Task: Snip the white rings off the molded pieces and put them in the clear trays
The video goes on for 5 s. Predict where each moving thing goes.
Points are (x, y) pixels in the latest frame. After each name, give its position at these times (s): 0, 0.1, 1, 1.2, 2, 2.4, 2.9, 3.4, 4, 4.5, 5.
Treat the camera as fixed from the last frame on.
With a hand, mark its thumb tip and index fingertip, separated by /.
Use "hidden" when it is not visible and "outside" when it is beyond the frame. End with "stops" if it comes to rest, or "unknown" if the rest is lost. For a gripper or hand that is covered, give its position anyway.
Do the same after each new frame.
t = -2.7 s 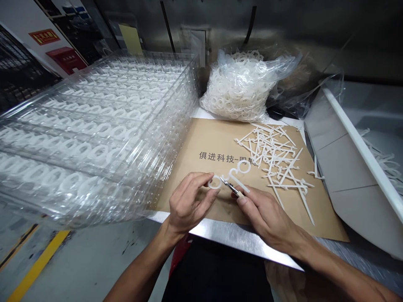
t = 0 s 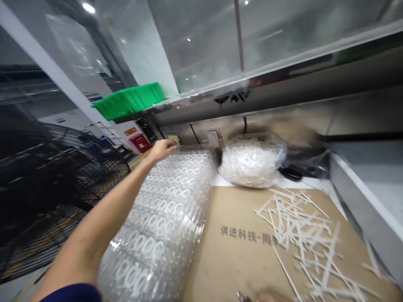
cream-handled snips: hidden outside outside outside outside outside (258, 282) (257, 286) (259, 287) (259, 286) (257, 282)
white plastic ring: hidden hidden hidden hidden (240, 262) (234, 254) (230, 267) (232, 272) (234, 275) (236, 276) (234, 271)
white molded plastic runner: hidden hidden hidden hidden (244, 247) (242, 241) (243, 252) (248, 260) (252, 265) (254, 268) hidden
left hand: (175, 147)/(175, 147) (180, 150)/(180, 148) (305, 261)/(298, 262) (261, 254)/(260, 256) (239, 276)/(242, 262) (239, 263)/(234, 249) (232, 270)/(230, 258) (235, 277)/(233, 263) (238, 280)/(236, 266) (239, 282)/(238, 269) (237, 277)/(234, 263)

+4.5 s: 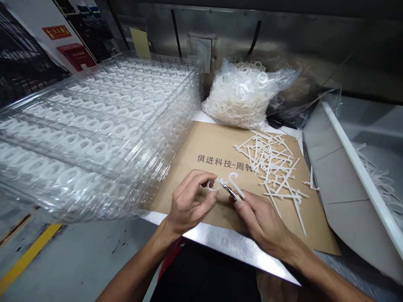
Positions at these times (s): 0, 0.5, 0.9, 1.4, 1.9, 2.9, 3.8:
cream-handled snips: (232, 193) (230, 190) (242, 181) stops
white plastic ring: (213, 185) (211, 182) (220, 191) (229, 200) stops
left hand: (214, 190)/(218, 179) (213, 187)/(213, 175) (219, 196)/(223, 185) (227, 205)/(236, 197) (228, 207)/(237, 200) (228, 207)/(235, 198) (230, 208)/(234, 197)
right hand: (237, 199)/(237, 213) (236, 196)/(235, 210) (241, 190)/(234, 198) (236, 197)/(235, 203) (235, 198)/(235, 201) (236, 200)/(235, 201) (233, 201)/(235, 211)

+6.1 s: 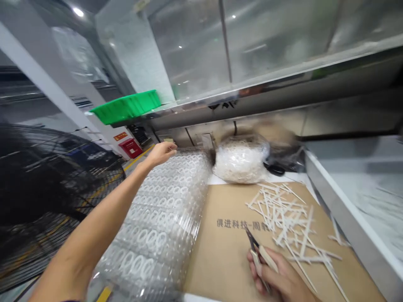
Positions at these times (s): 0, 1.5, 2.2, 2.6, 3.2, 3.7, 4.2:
cream-handled snips: (257, 249) outside (261, 273) (264, 256) (276, 240) (276, 245) (266, 258)
left hand: (176, 153)/(177, 150) (288, 230)/(297, 221) (283, 227)/(286, 220) (280, 224)/(285, 218) (280, 230)/(284, 218) (275, 231)/(285, 220) (273, 223)/(281, 216)
right hand: (253, 263)/(247, 263) outside/(248, 295) (270, 287)/(251, 265) (266, 261)/(256, 247) (276, 244)/(269, 229) (276, 251)/(269, 234) (274, 266)/(264, 248)

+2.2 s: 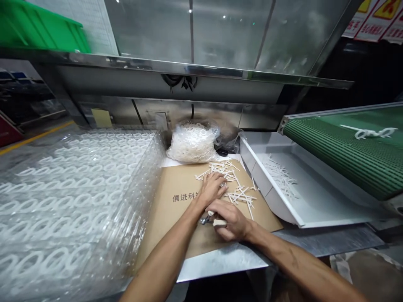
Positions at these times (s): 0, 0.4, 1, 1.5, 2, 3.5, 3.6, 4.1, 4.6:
cream-handled snips: (213, 219) (216, 207) (223, 196) (223, 197) (217, 206) hidden hidden (215, 203) (219, 193)
white plastic ring: hidden hidden hidden hidden hidden hidden hidden (284, 159) (183, 201)
white plastic ring: hidden hidden hidden hidden hidden hidden hidden (304, 150) (196, 183)
white molded plastic runner: hidden hidden hidden hidden hidden hidden hidden (295, 157) (191, 192)
left hand: (226, 188)/(229, 183) (224, 188)/(228, 183) (225, 191)/(227, 182) (222, 192)/(228, 183) (220, 187)/(225, 181) (285, 171)/(284, 173) (290, 169)/(287, 171) (288, 154)/(279, 151) (187, 205)/(185, 197)
right hand: (219, 226)/(206, 215) (216, 211)/(210, 201) (222, 199)/(219, 188) (223, 202)/(219, 190) (222, 211)/(216, 198) unknown

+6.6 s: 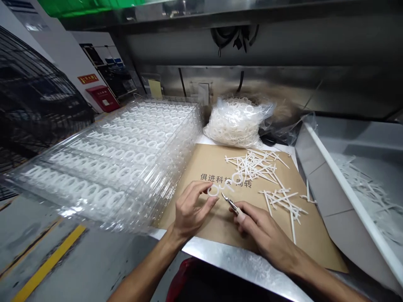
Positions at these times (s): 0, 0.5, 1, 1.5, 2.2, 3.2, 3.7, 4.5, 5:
cream-handled snips: (232, 206) (235, 208) (236, 207) (236, 207) (236, 208) hidden hidden (221, 245) (220, 256)
white plastic ring: (213, 190) (217, 195) (219, 196) (219, 198) (218, 198) hidden hidden hidden hidden
white plastic ring: (237, 178) (241, 182) (244, 185) (246, 187) (263, 209) hidden hidden hidden hidden
white molded plastic runner: (227, 184) (231, 188) (235, 191) (236, 193) (253, 201) hidden hidden hidden hidden
left hand: (214, 195)/(214, 185) (218, 200)/(217, 188) (220, 201)/(220, 190) (221, 202)/(221, 191) (219, 202)/(220, 192) (142, 96)/(144, 87) (172, 95)/(170, 93) (253, 152)/(256, 153) (306, 231)/(293, 214)
right hand: (238, 211)/(232, 219) (239, 214)/(233, 219) (239, 213)/(235, 221) (239, 213)/(237, 223) (239, 214)/(244, 230) unknown

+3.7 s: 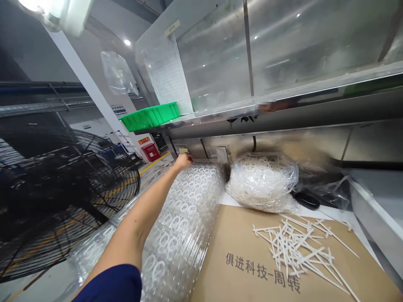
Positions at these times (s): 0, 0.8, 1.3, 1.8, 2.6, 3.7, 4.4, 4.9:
white plastic ring: hidden hidden hidden hidden (258, 282) (261, 299) outside outside
white molded plastic runner: hidden hidden hidden hidden (270, 277) (281, 288) (290, 298) (292, 298)
left hand: (197, 159)/(195, 156) (284, 243)/(290, 241) outside outside/(295, 298) (258, 283)/(258, 273) (258, 300)/(261, 289) outside/(265, 297) outside/(266, 298)

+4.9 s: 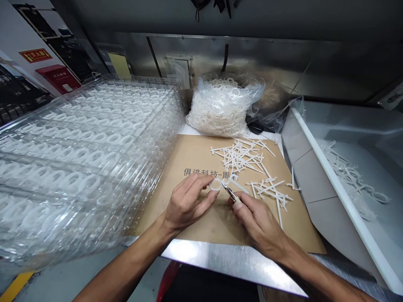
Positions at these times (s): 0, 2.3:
cream-handled snips: (232, 195) (219, 226)
white molded plastic runner: (234, 181) (262, 208)
left hand: (213, 190)/(217, 181) (148, 69)/(149, 69)
right hand: (235, 201)/(233, 212) (221, 235)/(221, 228)

